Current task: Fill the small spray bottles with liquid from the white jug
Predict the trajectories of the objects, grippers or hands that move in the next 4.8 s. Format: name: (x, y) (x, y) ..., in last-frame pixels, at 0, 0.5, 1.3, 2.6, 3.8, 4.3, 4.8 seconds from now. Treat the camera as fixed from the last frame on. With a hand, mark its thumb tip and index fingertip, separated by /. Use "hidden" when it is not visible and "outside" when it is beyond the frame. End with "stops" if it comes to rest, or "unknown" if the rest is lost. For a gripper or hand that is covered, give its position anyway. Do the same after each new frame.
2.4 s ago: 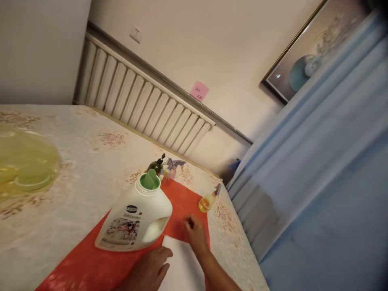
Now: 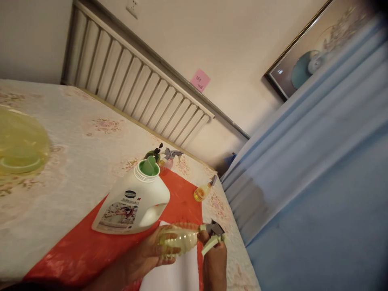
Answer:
left hand: (169, 246)/(180, 229) (161, 227)/(173, 239) (159, 232)/(170, 237) (161, 243)/(169, 234) (159, 234)/(169, 236) (159, 233)/(168, 234) (158, 234)/(170, 239)
right hand: (200, 228)/(202, 227) (197, 238)/(198, 229) (199, 233)/(202, 226) (200, 231)/(200, 229) (202, 239)/(202, 224) (212, 242)/(208, 232) (210, 236)/(207, 236)

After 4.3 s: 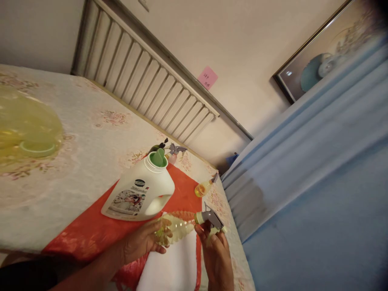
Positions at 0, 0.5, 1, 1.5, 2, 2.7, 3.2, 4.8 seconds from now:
grey and pale green trigger spray head: (210, 219) (212, 222) (213, 222) (213, 222) (211, 225) (210, 224) (211, 221) (200, 224)
left hand: (163, 221)/(171, 223) (163, 222)/(173, 228) (162, 223)/(173, 228) (163, 224)/(172, 229) (164, 224)/(172, 227) (166, 228)/(170, 221) (166, 223)/(170, 219) (156, 223)/(163, 217)
right hand: (213, 232)/(210, 223) (212, 226)/(209, 226) (220, 228)/(223, 217) (218, 227)/(221, 218) (217, 228)/(218, 218) (216, 223)/(212, 222) (215, 226)/(222, 213) (198, 220)/(198, 225)

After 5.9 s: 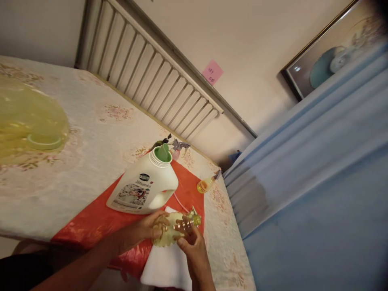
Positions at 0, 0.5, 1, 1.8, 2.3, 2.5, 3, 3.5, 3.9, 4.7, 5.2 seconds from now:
white jug with green spout: (145, 184) (145, 184) (145, 184) (145, 184) (139, 183) (134, 177) (176, 155) (208, 210) (209, 242) (213, 247) (215, 247)
ribbed clear yellow spray bottle: (173, 227) (164, 236) (161, 238) (161, 242) (161, 240) (161, 240) (160, 233) (157, 209) stops
left hand: (161, 233)/(172, 216) (157, 251)/(172, 219) (163, 247)/(172, 220) (156, 251)/(169, 223) unknown
right hand: (178, 239)/(182, 219) (169, 244)/(171, 221) (165, 246)/(170, 222) (174, 201)/(178, 191) (156, 189)/(157, 176) (153, 183)/(154, 173) (194, 167)/(196, 164) (221, 202)/(225, 201) (214, 233)/(215, 217) (224, 233)/(215, 218) (222, 230)/(214, 215)

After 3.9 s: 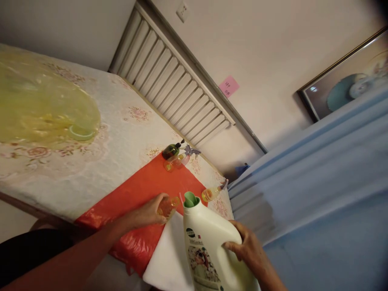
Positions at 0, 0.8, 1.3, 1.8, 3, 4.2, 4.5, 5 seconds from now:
white jug with green spout: (217, 249) (221, 255) (223, 255) (225, 254) stops
right hand: (222, 241)/(222, 226) (233, 243)/(222, 227) (231, 239)/(222, 223) (232, 237)/(222, 221) (231, 234)/(222, 221) stops

